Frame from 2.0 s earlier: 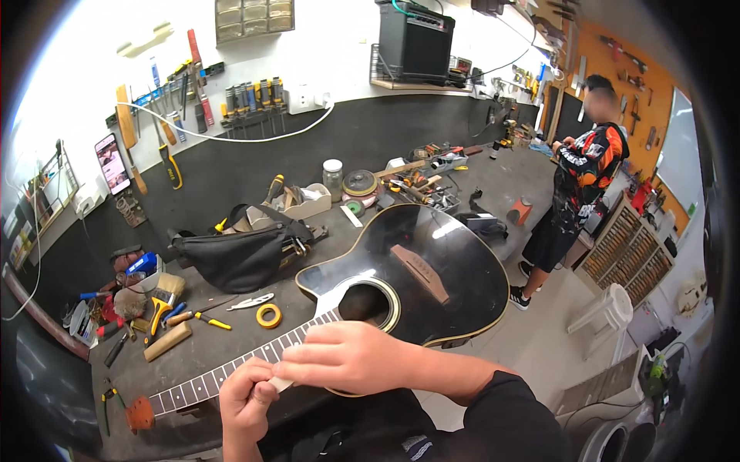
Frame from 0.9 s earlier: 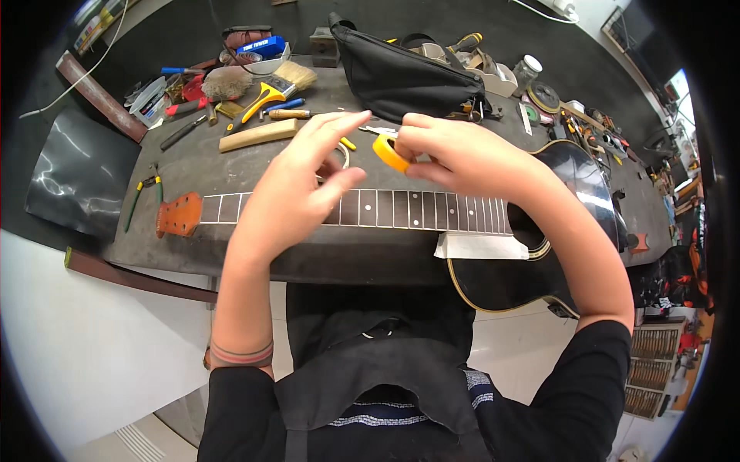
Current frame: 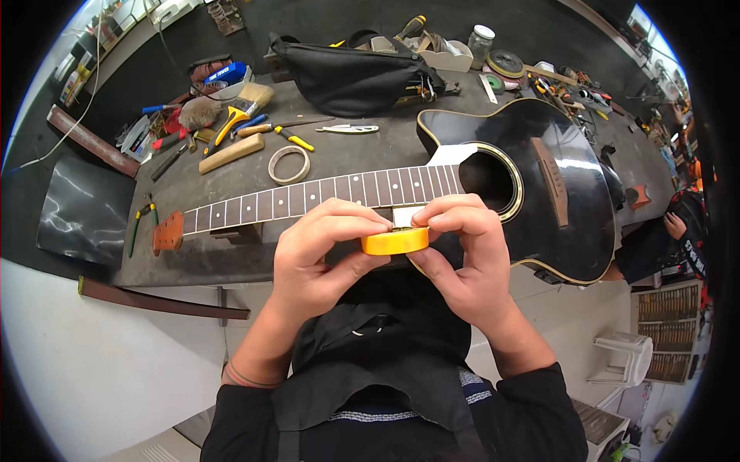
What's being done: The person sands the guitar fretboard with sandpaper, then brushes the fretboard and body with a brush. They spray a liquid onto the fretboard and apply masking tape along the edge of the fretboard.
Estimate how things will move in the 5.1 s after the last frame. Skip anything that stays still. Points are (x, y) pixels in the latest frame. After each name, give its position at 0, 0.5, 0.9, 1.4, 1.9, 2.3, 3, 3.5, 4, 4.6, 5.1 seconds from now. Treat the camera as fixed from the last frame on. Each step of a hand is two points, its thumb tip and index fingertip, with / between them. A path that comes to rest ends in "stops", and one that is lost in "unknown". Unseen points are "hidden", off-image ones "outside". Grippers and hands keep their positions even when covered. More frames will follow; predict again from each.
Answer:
yellow masking tape roll: (395, 239) (377, 248) (367, 262) (361, 271) (364, 273) (371, 268) (388, 234) (378, 239) (375, 247) (371, 224) (374, 224)
left hand: (384, 258)/(381, 228) (357, 256)/(367, 238) (344, 252)/(360, 247) (340, 252)/(356, 260) (341, 250)/(360, 264) (346, 243)/(370, 254) (396, 251)/(403, 223) (343, 242)/(385, 236) (355, 232)/(382, 225) (365, 219)/(380, 204) (365, 223)/(381, 208)
right hand: (406, 257)/(432, 221) (401, 272)/(397, 237) (402, 273)/(394, 247) (397, 276)/(394, 261) (406, 276)/(402, 263) (406, 283)/(407, 264) (486, 221)/(495, 221) (479, 208)/(489, 208) (477, 209)/(488, 211) (471, 201)/(483, 206) (474, 200)/(486, 205)

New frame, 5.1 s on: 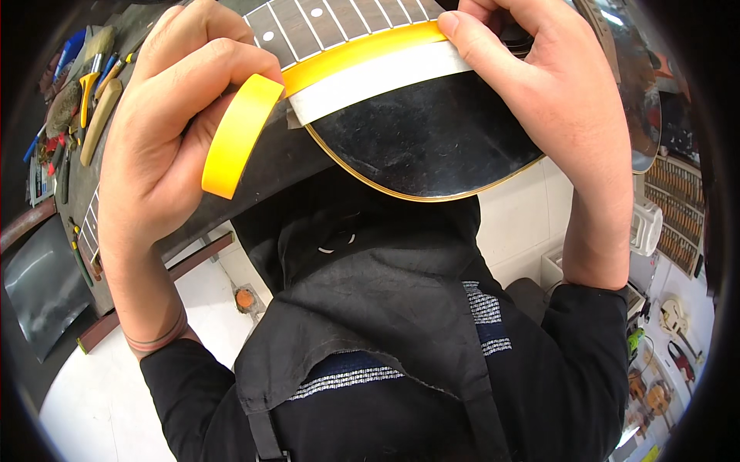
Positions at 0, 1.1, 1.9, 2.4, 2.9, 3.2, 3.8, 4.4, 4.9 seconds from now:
yellow masking tape roll: (242, 136) (241, 134) (242, 135) (246, 131) (243, 133) (239, 136) (241, 135) (250, 131) (258, 130)
right hand: (468, 17)/(497, 30) (459, 11)/(467, 2) (455, 12)/(458, 6) (444, 9)/outside (451, 19)/(454, 4) (461, 21)/(463, 9) (438, 15)/(450, 2) (420, 25)/(432, 7) (391, 23)/(407, 5)

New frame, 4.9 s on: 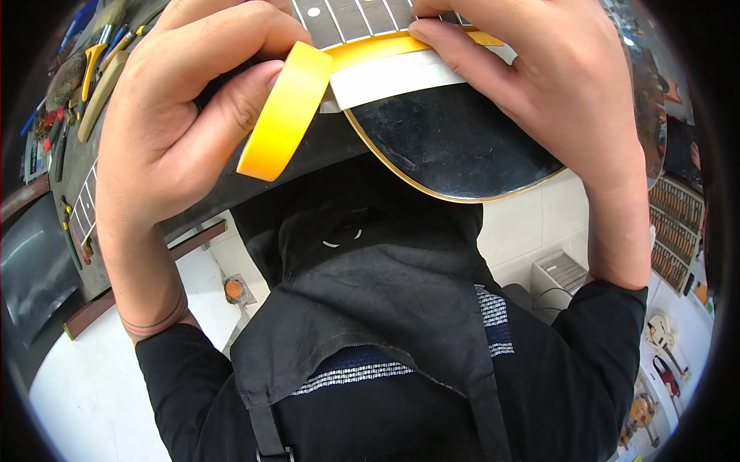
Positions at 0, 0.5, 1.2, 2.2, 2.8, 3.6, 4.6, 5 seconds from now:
yellow masking tape roll: (284, 111) (291, 116) (294, 130) (295, 135) (313, 139) (309, 140) (249, 161) (264, 209)
left hand: (263, 106)/(292, 60) (256, 90)/(296, 58) (255, 100)/(293, 64) (270, 102)/(294, 66) (268, 115)/(297, 68) (253, 111)/(288, 71) (246, 183)/(277, 84) (289, 179)/(334, 124)
right hand: (437, 20)/(460, 6) (407, 27)/outside (398, 41)/(384, 12) (390, 39)/(332, 10) (482, 100)/(443, 46) (525, 70)/(521, 42) (502, 35)/(495, 13) (452, 58)/(437, 40)

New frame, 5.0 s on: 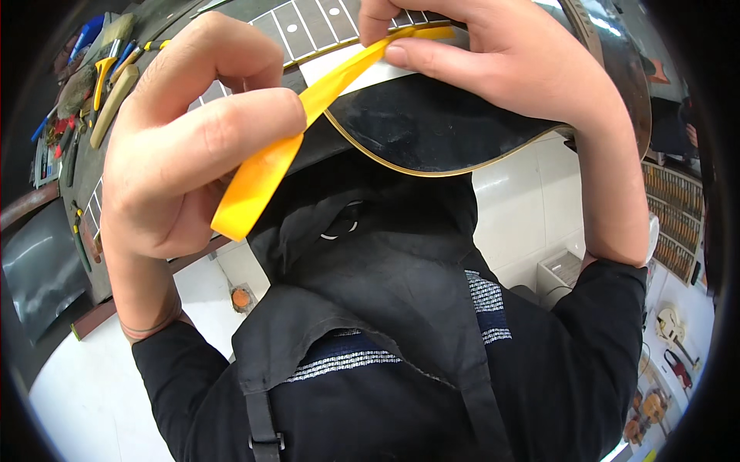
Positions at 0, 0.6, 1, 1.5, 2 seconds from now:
yellow masking tape roll: (256, 185) (257, 163) (253, 141) (224, 109) (230, 122)
left hand: (278, 163)/(309, 112) (247, 138)/(281, 101) (205, 124)/(271, 101) (280, 98)/(257, 104) (284, 73)/(246, 93)
right hand: (409, 52)/(396, 39) (460, 40)/(457, 35) (447, 26)/(463, 25) (447, 22)/(467, 20) (440, 19)/(458, 17)

